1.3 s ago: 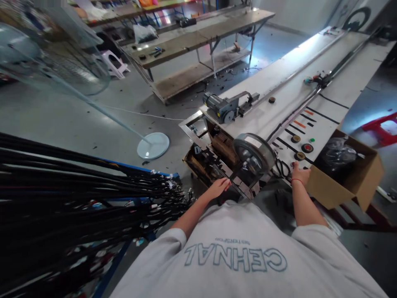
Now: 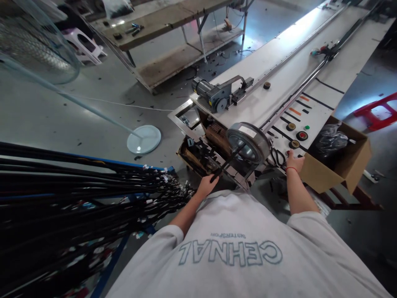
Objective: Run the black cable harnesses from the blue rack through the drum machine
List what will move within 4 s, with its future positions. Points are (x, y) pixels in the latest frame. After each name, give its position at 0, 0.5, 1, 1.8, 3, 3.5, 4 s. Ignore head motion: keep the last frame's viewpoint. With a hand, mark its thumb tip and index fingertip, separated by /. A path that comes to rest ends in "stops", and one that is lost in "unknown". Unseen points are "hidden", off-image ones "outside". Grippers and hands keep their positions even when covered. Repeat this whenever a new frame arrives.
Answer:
black cable harness with coloured connectors: (277, 108) (279, 108) (279, 108) (279, 105) (294, 94) (302, 89) (293, 102)
left hand: (219, 177)/(218, 182) (228, 166)/(227, 171) (227, 163)/(228, 171) (220, 174)/(222, 179) (235, 150)/(235, 157) (233, 152)/(232, 159) (239, 156)/(235, 160)
right hand: (290, 150)/(299, 156) (290, 151)/(298, 156) (289, 151)/(298, 156) (290, 151)/(299, 156) (229, 119)/(237, 129) (260, 126)/(249, 137) (264, 150)/(258, 150)

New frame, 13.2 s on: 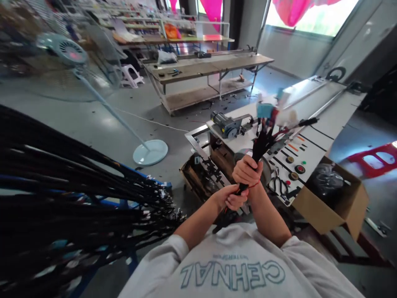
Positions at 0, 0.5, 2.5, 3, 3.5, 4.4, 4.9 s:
black cable harness with coloured connectors: (249, 170) (243, 168) (241, 172) (243, 174) (243, 177) (234, 172) (237, 176)
left hand: (242, 182)/(242, 194) (241, 180)/(237, 184) (242, 177)/(241, 175) (241, 179)/(240, 174) (241, 187)/(240, 180) (235, 175)/(234, 170) (234, 182)/(234, 177)
right hand: (258, 159)/(245, 163) (245, 150)/(247, 159) (240, 163)/(239, 169) unknown

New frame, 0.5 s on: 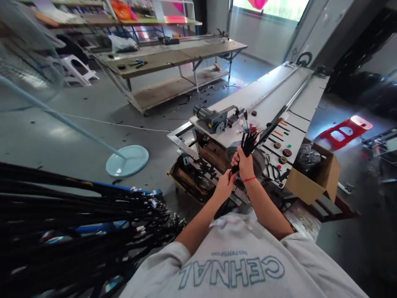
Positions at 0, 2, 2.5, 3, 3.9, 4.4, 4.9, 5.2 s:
black cable harness with coloured connectors: (239, 161) (234, 164) (237, 166) (238, 169) (229, 166) (232, 170) (232, 169) (228, 169)
left hand: (238, 173)/(234, 178) (237, 169)/(236, 167) (237, 172)/(234, 166) (237, 179)/(235, 173) (230, 169)/(228, 163) (229, 176)/(228, 171) (229, 172)/(229, 169) (225, 165)/(226, 169)
right hand: (238, 143)/(241, 152) (232, 156)/(232, 162) unknown

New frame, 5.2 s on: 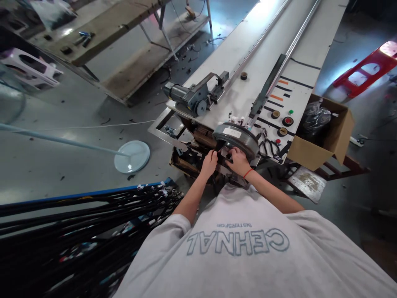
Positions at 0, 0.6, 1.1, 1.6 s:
left hand: (217, 151)/(219, 154) (224, 156)/(222, 155) (224, 153)/(224, 161) (224, 160)/(225, 164)
right hand: (226, 159)/(227, 154) (229, 160)/(228, 157) (229, 157)/(228, 160) (222, 155)/(214, 146)

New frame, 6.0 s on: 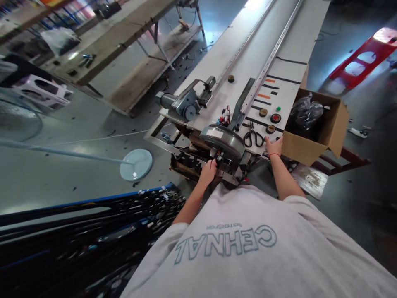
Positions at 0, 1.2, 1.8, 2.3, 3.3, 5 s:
black cable harness with coloured connectors: (216, 156) (214, 168) (216, 160) (215, 165) (218, 157) (214, 155)
left hand: (214, 161)/(215, 168) (216, 186)/(214, 189) (215, 168)/(217, 175) (213, 190)/(210, 195) (212, 165)/(213, 175) (216, 187)/(211, 190)
right hand: (263, 140)/(271, 136) (268, 137)/(281, 138) stops

